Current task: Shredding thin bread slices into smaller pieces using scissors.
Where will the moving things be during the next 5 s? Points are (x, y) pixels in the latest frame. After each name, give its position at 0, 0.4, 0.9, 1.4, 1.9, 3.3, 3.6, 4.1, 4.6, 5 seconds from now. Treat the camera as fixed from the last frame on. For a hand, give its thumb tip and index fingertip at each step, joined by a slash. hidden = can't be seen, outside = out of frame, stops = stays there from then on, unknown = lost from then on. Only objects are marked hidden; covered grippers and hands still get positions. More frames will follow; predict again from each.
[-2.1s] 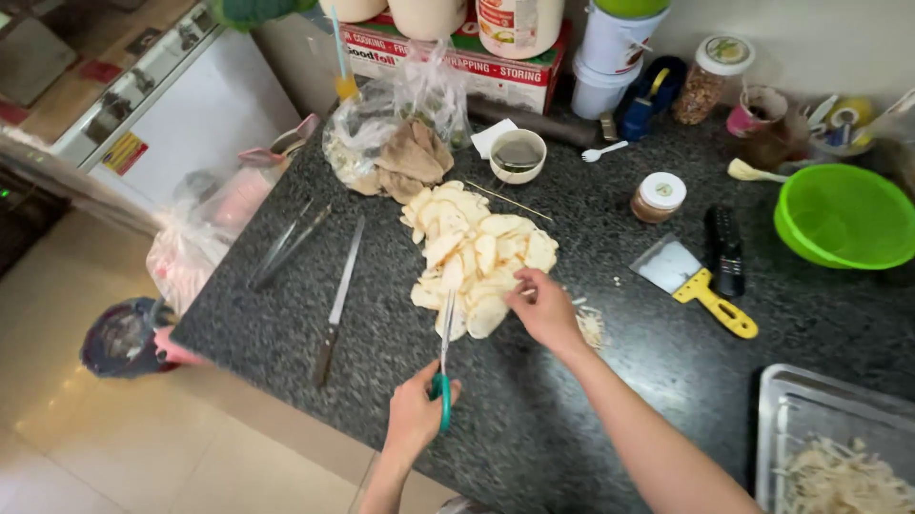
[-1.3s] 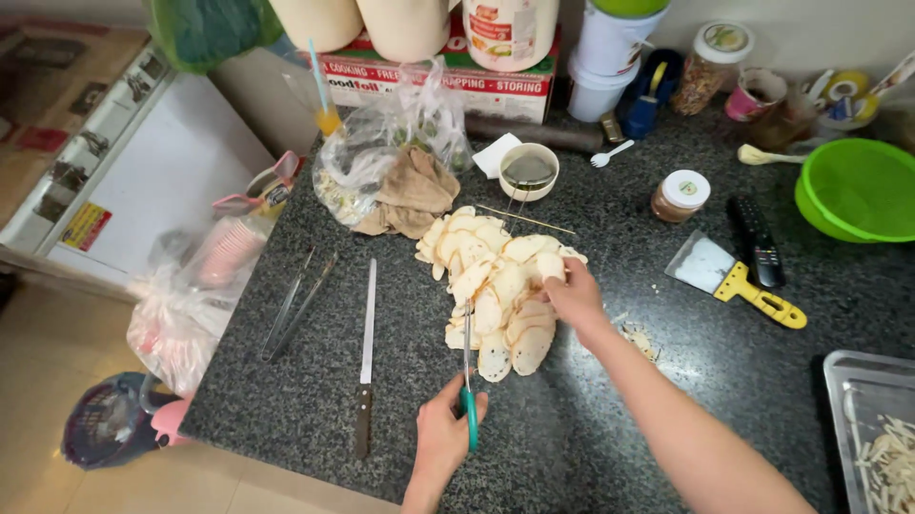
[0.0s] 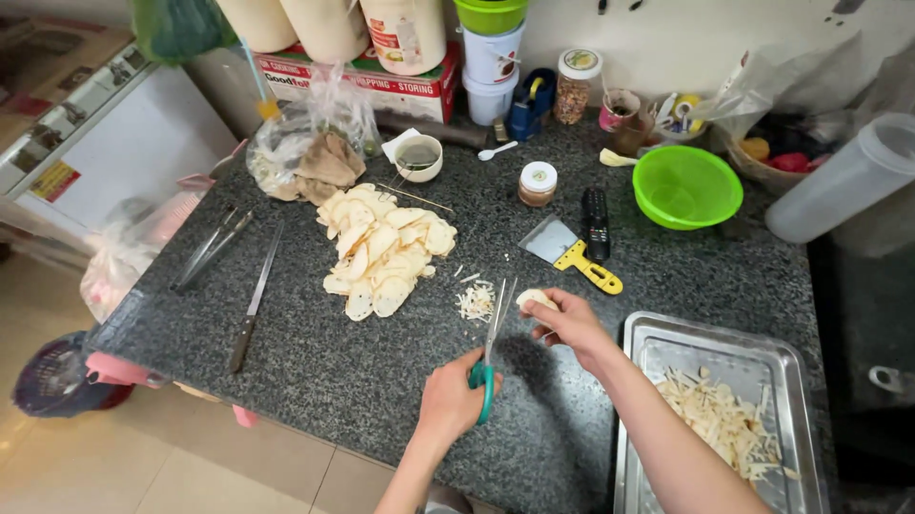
teal-handled scissors: (489, 351) (500, 355) (510, 357) (513, 361) (513, 370) (518, 367) (513, 369) (519, 366) stops
thin bread slices, small stack: (535, 300) (539, 305) (534, 324) (534, 333) (535, 335) (532, 340) (534, 331) (530, 337) (529, 341) (526, 344)
left hand: (494, 382)/(483, 354) (505, 388)/(497, 362) (516, 390)/(509, 379) (523, 396)/(515, 373) (522, 402)/(509, 377) (528, 399)/(518, 379) (523, 401)/(515, 386) (529, 398)/(521, 377) (526, 398)/(521, 384) (523, 395)/(520, 382)
right hand: (530, 307)/(526, 305) (526, 312)/(520, 311) (529, 321)/(524, 322) (529, 324)/(534, 329) (531, 322)/(534, 324) (537, 333)/(540, 340) (542, 323)/(545, 330) (536, 328)/(539, 331) (533, 331)/(537, 338) (532, 331)/(535, 338)

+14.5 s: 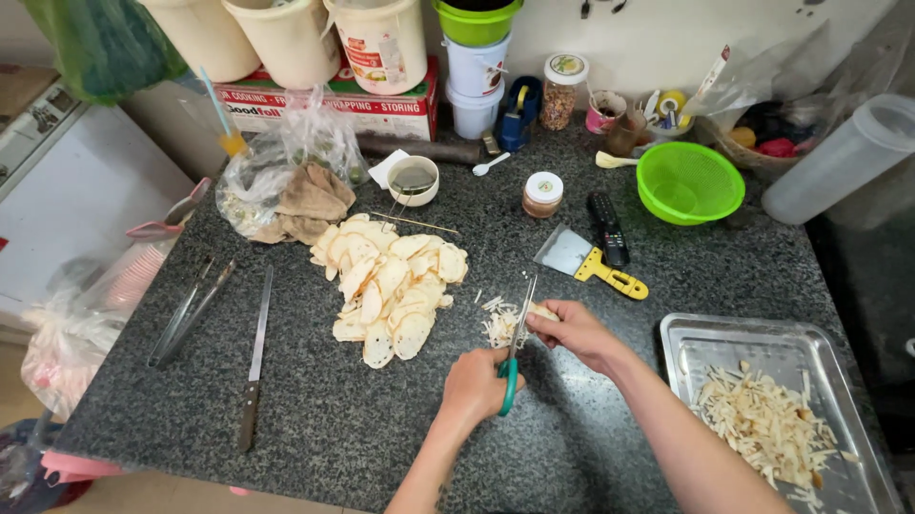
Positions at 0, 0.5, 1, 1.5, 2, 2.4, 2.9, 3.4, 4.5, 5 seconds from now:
left hand: (517, 383)/(513, 376) (518, 381)/(505, 377) (523, 381)/(516, 363) (523, 381)/(516, 375) (519, 381)/(514, 378) (520, 379)/(514, 370) (520, 378)/(510, 357) (524, 382)/(516, 370) stops
right hand: (525, 318)/(532, 324) (537, 308)/(535, 314) (532, 307)/(536, 308) (530, 305)/(534, 307) (528, 311)/(532, 314) (526, 316)/(530, 319) (532, 306)/(535, 302) (532, 305)/(535, 304) (527, 317)/(530, 316) (532, 308)/(535, 308)

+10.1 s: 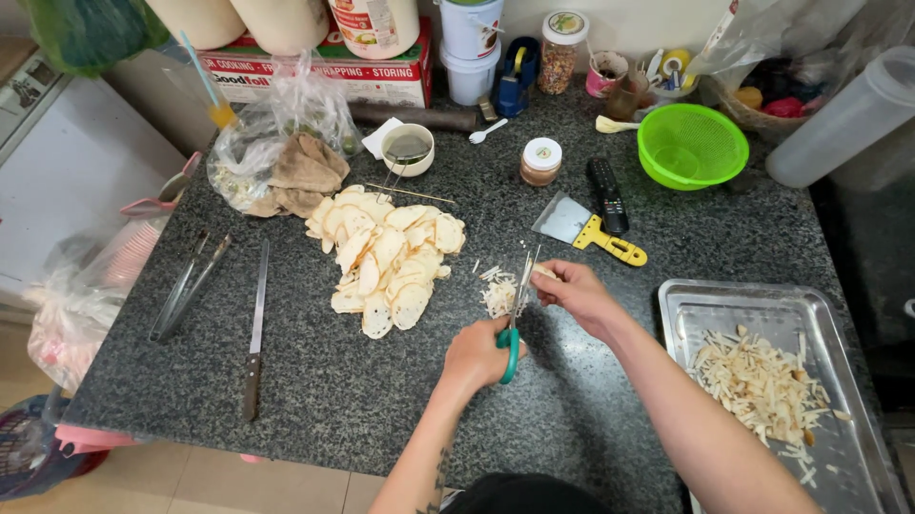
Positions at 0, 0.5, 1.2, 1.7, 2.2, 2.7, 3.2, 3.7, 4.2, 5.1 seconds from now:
left hand: (523, 348)/(514, 326) (522, 347)/(518, 342) (516, 350)/(512, 347) (519, 344)/(508, 339) (521, 351)/(516, 342) (522, 351)/(515, 347) (522, 350)/(514, 348) (521, 347)/(518, 334) (522, 350)/(514, 329) (518, 350)/(512, 347)

